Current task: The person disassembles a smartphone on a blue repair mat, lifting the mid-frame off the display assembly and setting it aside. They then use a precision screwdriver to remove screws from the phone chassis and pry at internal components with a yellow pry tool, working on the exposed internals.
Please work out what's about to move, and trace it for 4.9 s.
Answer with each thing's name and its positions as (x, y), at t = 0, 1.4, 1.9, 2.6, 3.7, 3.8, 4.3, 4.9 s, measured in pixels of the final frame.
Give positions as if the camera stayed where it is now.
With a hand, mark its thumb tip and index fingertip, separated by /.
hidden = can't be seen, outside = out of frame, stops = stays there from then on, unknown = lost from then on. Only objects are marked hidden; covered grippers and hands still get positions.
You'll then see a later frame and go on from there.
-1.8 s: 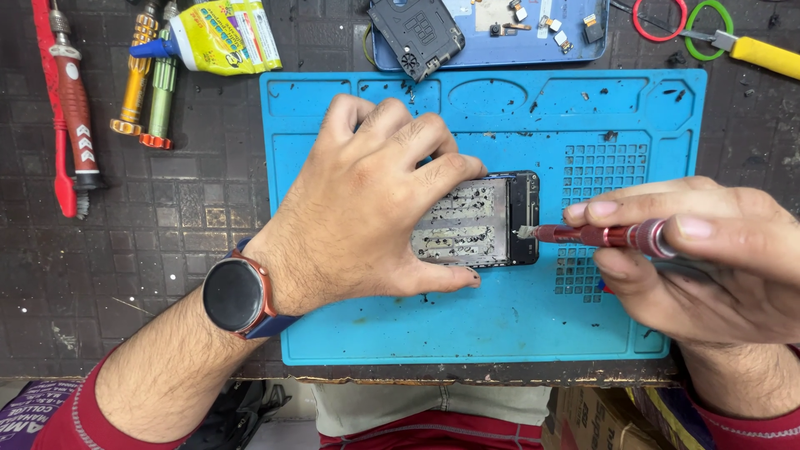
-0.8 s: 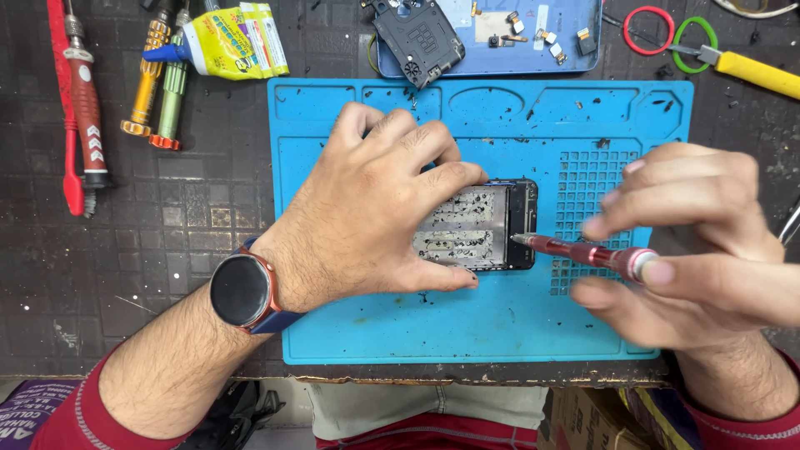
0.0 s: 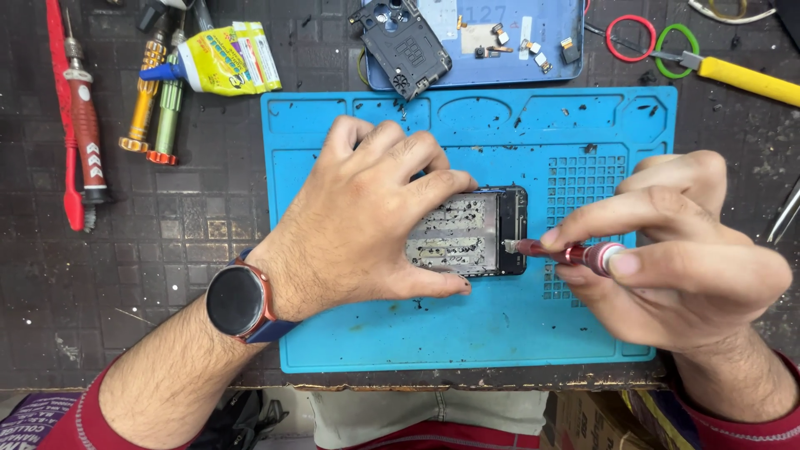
black smartphone chassis: (434, 233) (433, 233) (435, 232) (433, 232) (459, 230) (463, 227) (486, 183) (474, 156)
pink metal precision screwdriver: (569, 254) (563, 265) (566, 270) (572, 250) (613, 201) (602, 214) (670, 163) (636, 211)
left hand: (458, 296)/(462, 183) (459, 293)/(461, 183) (458, 292)/(460, 183) (457, 293)/(459, 184) (442, 273)/(473, 181) (444, 274)/(484, 186) (468, 246)/(445, 88) (405, 163)/(357, 76)
right hand: (555, 249)/(621, 253) (541, 284)/(601, 278) (538, 272)/(601, 288) (554, 256)/(627, 238) (556, 231)/(553, 191) (549, 239)/(544, 216) (638, 183)/(602, 171) (632, 243)/(585, 197)

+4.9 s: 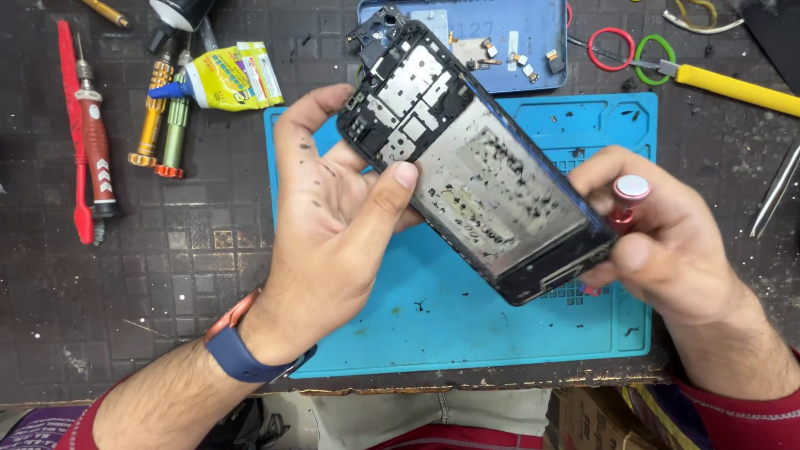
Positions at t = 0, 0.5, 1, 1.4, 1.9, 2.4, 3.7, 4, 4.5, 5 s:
black smartphone chassis: (469, 162) (444, 215) (442, 242) (439, 245) (439, 247) (432, 249) (430, 246) (431, 245) stops
pink metal precision screwdriver: (624, 210) (706, 109) (719, 52) (781, 56) hidden hidden (736, 30) stops
yellow utility knife: (731, 89) (731, 89) (731, 89) (731, 89) (731, 89) (731, 89) hidden hidden (737, 147) (590, 188)
blue rotary glue remover with metal rod: hidden hidden hidden hidden hidden hidden hidden hidden (680, 264) (549, 285)
left hand: (404, 171)/(355, 90) (437, 181)/(441, 138) (456, 219)/(456, 179) (438, 217)/(470, 182) (434, 220)/(470, 198) (436, 223)/(462, 209) (435, 216)/(459, 204) (440, 213)/(460, 201) (505, 302)/(487, 223) (523, 360)/(498, 279)
right hand: (621, 241)/(576, 199) (726, 86)/(702, 36) (728, 94)/(783, 14) (751, 100)/(771, 43) unknown

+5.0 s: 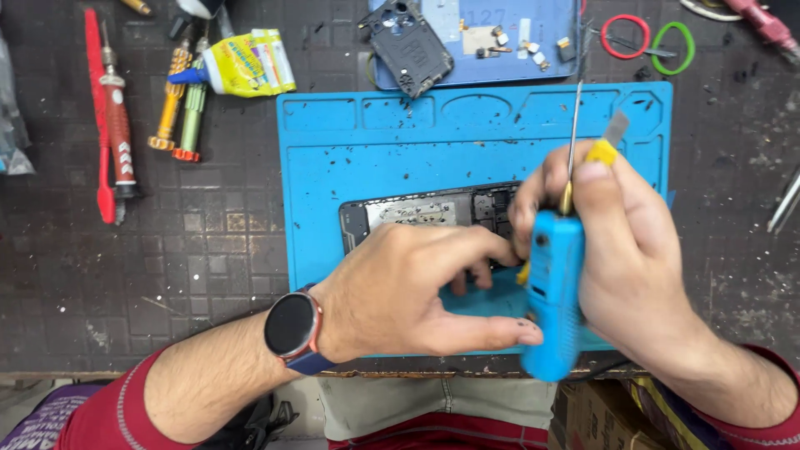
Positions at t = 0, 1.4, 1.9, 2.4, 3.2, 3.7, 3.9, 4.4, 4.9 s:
yellow utility knife: (591, 169) (515, 170) (517, 201) (520, 201) (513, 194) (669, 116) (539, 203) (523, 200) (524, 203)
blue rotary glue remover with metal rod: (555, 275) (459, 315) (475, 338) (478, 338) (475, 339) (466, 345) (460, 340) (461, 343) (459, 347)
left hand: (526, 347)/(503, 268) (456, 224)/(484, 278) (487, 258)/(491, 317) (494, 261)/(502, 324) (496, 259)/(503, 331) (487, 271)/(483, 348) (470, 250)/(477, 324) (481, 258)/(474, 329) (482, 261)/(470, 332)
right hand: (596, 169)/(560, 197) (525, 185)/(520, 150) (494, 222)/(526, 187) (481, 229)/(540, 198) (478, 226)/(538, 198) (586, 160)/(630, 144) (511, 232)/(562, 193) (486, 236)/(537, 195) (486, 244)/(535, 201)

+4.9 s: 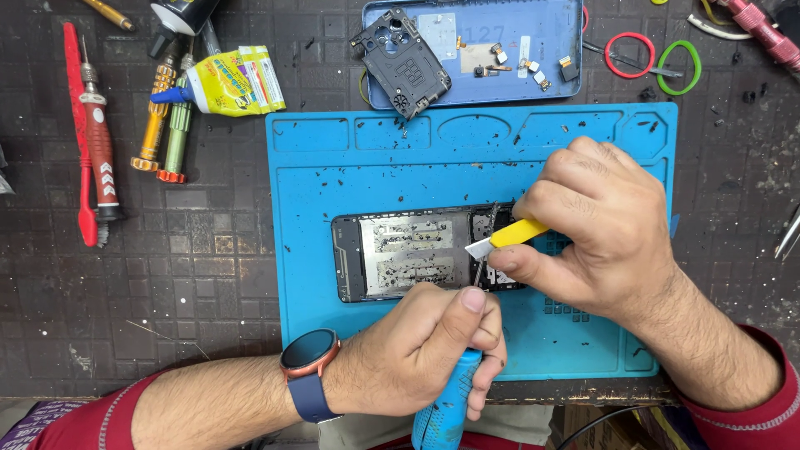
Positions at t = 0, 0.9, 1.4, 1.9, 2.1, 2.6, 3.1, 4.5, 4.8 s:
yellow utility knife: (521, 231) (521, 237) (617, 195) (520, 231) (517, 233) (714, 84) (521, 228) (517, 223) (610, 172)
right hand: (482, 266)/(533, 222) (484, 268)/(538, 224) (578, 206)/(624, 177) (483, 266)/(536, 218) (480, 269)/(537, 218) (641, 107)/(669, 119) (487, 264)/(536, 215) (495, 252)/(555, 208) (548, 194)/(616, 163)

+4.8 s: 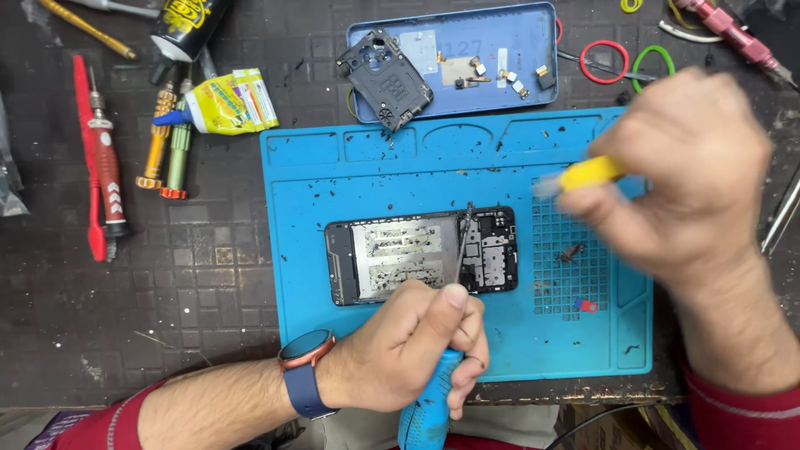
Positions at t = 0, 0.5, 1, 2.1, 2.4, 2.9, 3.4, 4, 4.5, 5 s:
yellow utility knife: (592, 174) (506, 227) (531, 210) (507, 210) (616, 97) (510, 221) (509, 211) (630, 122) (525, 213) (537, 208)
blue rotary glue remover with metal rod: (435, 378) (439, 382) (434, 373) (432, 375) (431, 373) (432, 372) (438, 330) (435, 336) (430, 354) (433, 367)
left hand: (457, 280)/(446, 356) (473, 300)/(453, 368) (456, 278)/(445, 350) (455, 282)/(442, 352) (455, 281)/(441, 359) (450, 291)/(429, 349) (451, 283)/(431, 332) (451, 280)/(434, 328) (453, 288)/(430, 341) (462, 294)/(439, 362)
right hand: (533, 197)/(599, 165) (481, 265)/(531, 217) (515, 231)/(568, 193) (485, 240)/(532, 200) (585, 107)/(606, 144) (466, 245)/(454, 244) (467, 239)/(467, 240) (592, 143)/(578, 160) (470, 236)/(454, 232) (484, 236)/(480, 236)

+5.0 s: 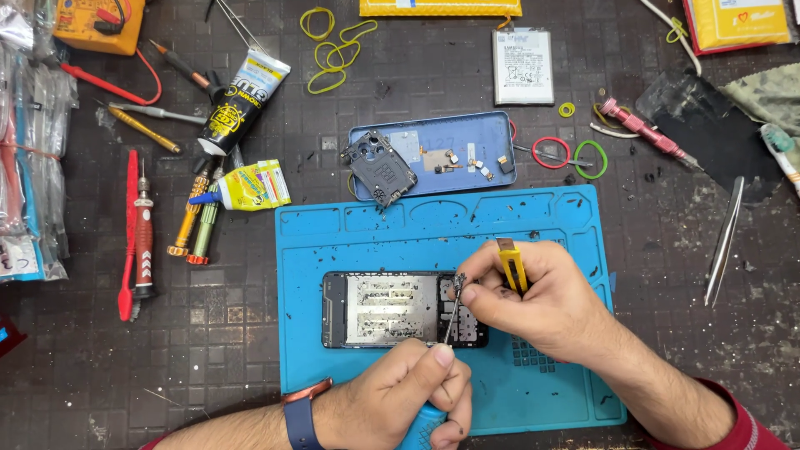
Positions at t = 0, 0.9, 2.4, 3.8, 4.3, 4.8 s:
yellow utility knife: (514, 269) (548, 245) (526, 253) (527, 253) (527, 278) hidden
blue rotary glue remover with metal rod: (425, 421) (420, 410) (440, 415) (430, 412) (431, 408) (424, 413)
left hand: (450, 348)/(431, 418) (435, 330)/(439, 395) (469, 347)/(488, 387) (458, 337)/(469, 388) stops
right hand: (469, 295)/(465, 295) (518, 248)/(508, 248) (492, 287)/(487, 280) (490, 275)/(479, 276) (491, 267)/(508, 263) (601, 200)/(612, 208)

